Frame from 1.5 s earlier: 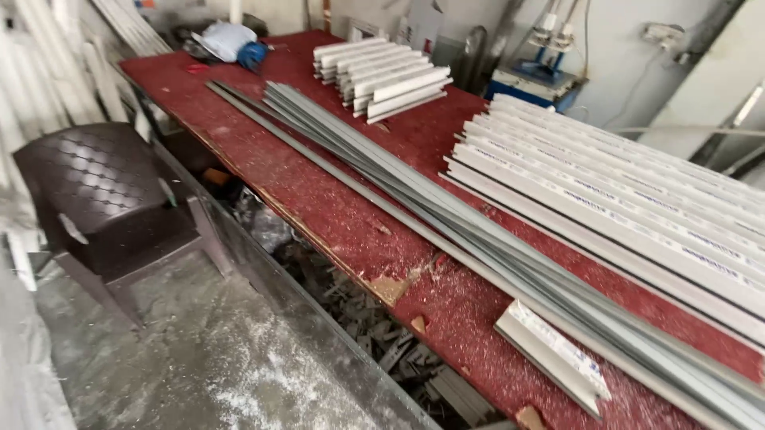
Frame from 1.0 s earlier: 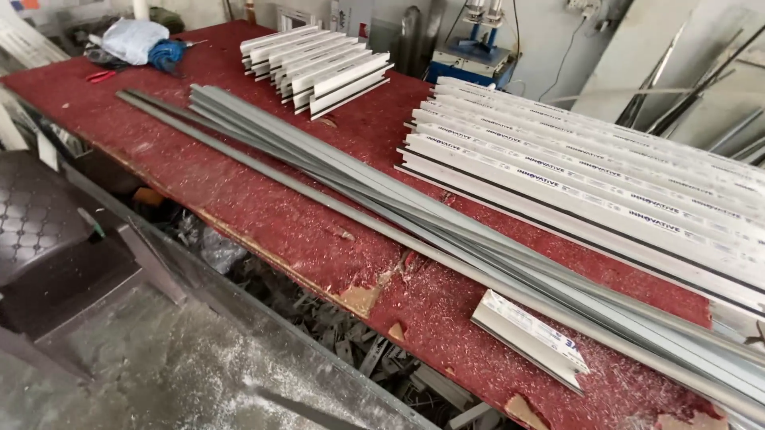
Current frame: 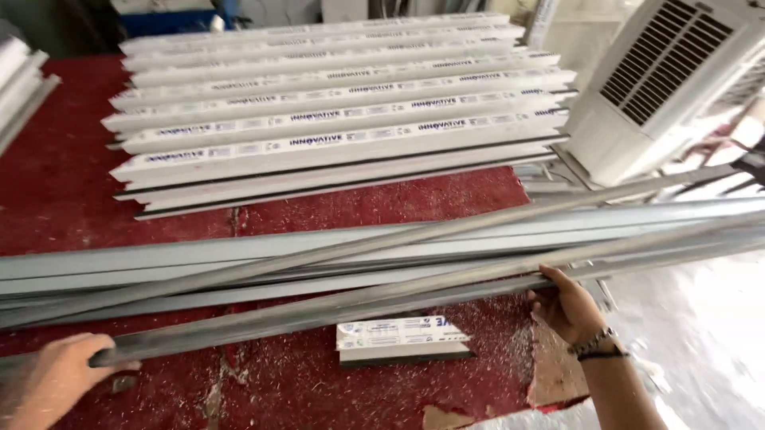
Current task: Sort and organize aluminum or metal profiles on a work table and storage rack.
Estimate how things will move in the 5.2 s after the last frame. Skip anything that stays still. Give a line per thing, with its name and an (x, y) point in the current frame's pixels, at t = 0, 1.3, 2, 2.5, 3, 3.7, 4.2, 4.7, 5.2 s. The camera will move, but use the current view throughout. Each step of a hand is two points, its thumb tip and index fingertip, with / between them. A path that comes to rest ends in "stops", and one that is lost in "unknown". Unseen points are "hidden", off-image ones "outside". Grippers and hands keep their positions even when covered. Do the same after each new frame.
pair of long dark steel channels: (341, 308) (426, 297) (600, 267) (732, 258) outside outside outside outside outside
long dull grey steel channel: (353, 247) (353, 247) (353, 247) (353, 247) (353, 247) outside outside outside outside
left hand: (130, 369)/(108, 367) (305, 309)/(297, 299) unknown
right hand: (547, 267)/(540, 277) (511, 285)/(515, 265) outside/(728, 248) outside/(753, 248) outside outside/(731, 151) outside outside outside

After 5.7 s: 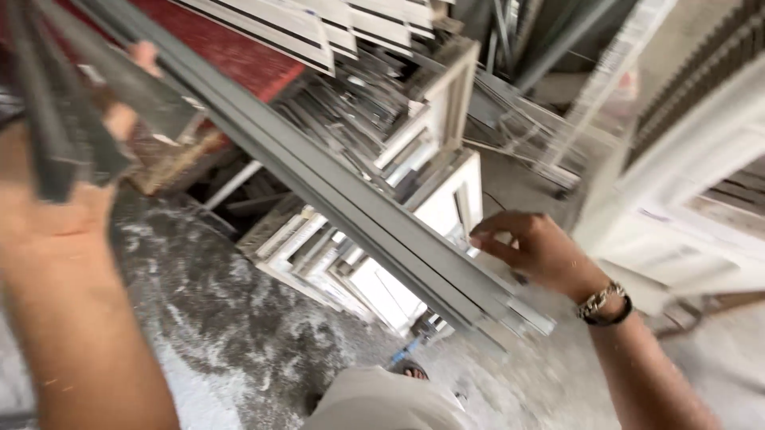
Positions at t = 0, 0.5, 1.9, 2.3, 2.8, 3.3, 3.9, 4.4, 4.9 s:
pair of long dark steel channels: (48, 84) hidden outside outside outside outside (2, 15) (102, 120) (100, 145)
long dull grey steel channel: (102, 57) hidden (66, 49) (57, 34) (62, 30) (64, 19) (100, 3) (167, 101) (187, 101)
long light grey steel channel: hidden (294, 184) (81, 33) (39, 8) (51, 10) outside outside (178, 90) (204, 95)
right hand: (473, 247)/(467, 238) (494, 361)/(506, 352) (100, 110)/(82, 66) (22, 92)/outside (18, 86)/outside (23, 64)/(4, 51) (88, 40)/(68, 18) (281, 184)/(243, 167) (352, 234)/(330, 217)

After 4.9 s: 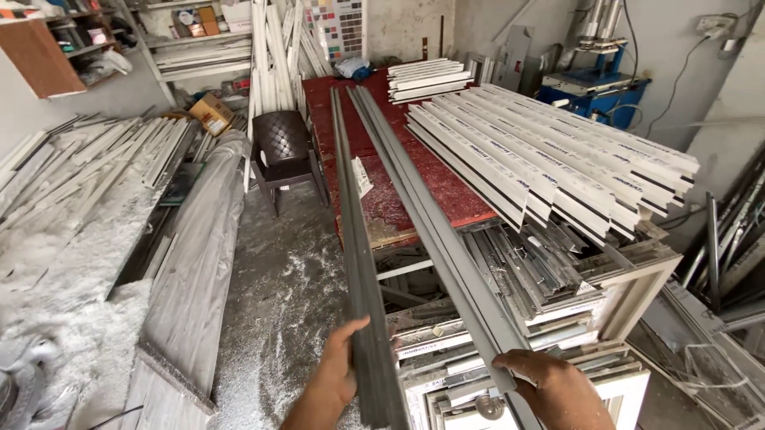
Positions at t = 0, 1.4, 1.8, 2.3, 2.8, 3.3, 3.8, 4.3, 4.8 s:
pair of long dark steel channels: (353, 215) (377, 231) (377, 231) (377, 231) hidden hidden hidden hidden hidden
left hand: (367, 317)/(385, 323) (469, 390)/(442, 368) outside/(478, 410) outside unknown
right hand: (506, 383)/(494, 355) outside outside (587, 336)/(584, 330) (550, 338)/(552, 326) (560, 342)/(559, 332) (565, 340)/(566, 328) (558, 336)/(560, 324) (542, 300)/(540, 293)

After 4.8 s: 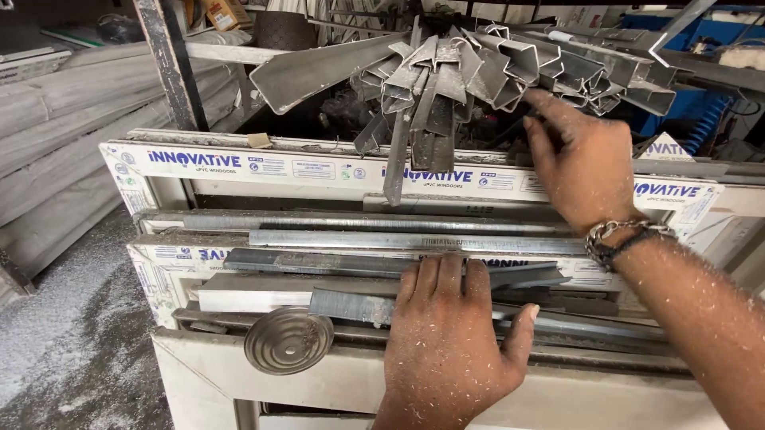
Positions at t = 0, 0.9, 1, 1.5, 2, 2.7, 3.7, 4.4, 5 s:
narrow dark steel channel: hidden hidden hidden hidden hidden (465, 100) (481, 107) (513, 112) (562, 140)
left hand: (527, 311)/(469, 280) (528, 318)/(477, 285) (523, 320)/(475, 289) (494, 319)/(461, 278) (469, 312)/(443, 266) (476, 309)/(443, 268) (486, 322)/(449, 290) (496, 331)/(456, 290) (512, 336)/(472, 298)
right hand: (529, 121)/(529, 97) (543, 122)/(519, 121) (531, 126)/(511, 124) (503, 134)/(498, 130) (482, 122)/(475, 121) (472, 132)/(472, 125) (490, 133)/(474, 125) (505, 137)/(484, 147) (565, 182)/(545, 196)

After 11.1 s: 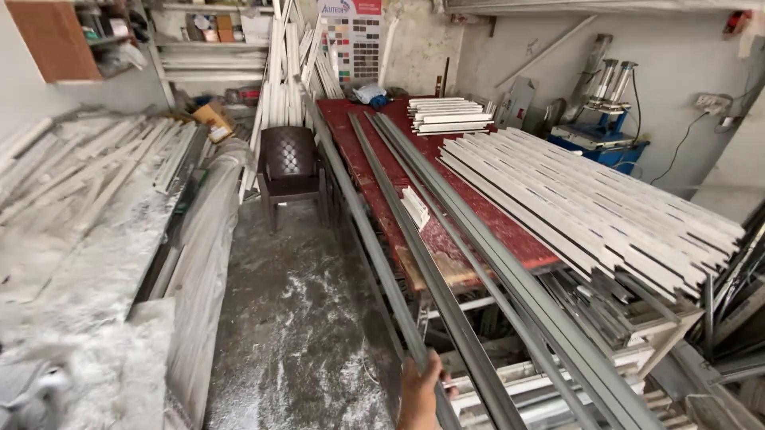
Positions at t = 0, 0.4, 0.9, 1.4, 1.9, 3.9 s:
narrow dark steel channel: (373, 248) (388, 237) (373, 191) (386, 211) (399, 229) (411, 239)
short white uPVC profile offcut: (415, 208) (415, 208) (415, 208) (415, 208) (429, 195) hidden
left hand: (431, 350)/(428, 356) (428, 297)/(423, 293) (390, 211)/(392, 222) (398, 185)/(400, 182) (416, 187)/(425, 179) (391, 239)/(407, 234)
right hand: (495, 402)/(483, 391) (450, 333)/(450, 330) unknown

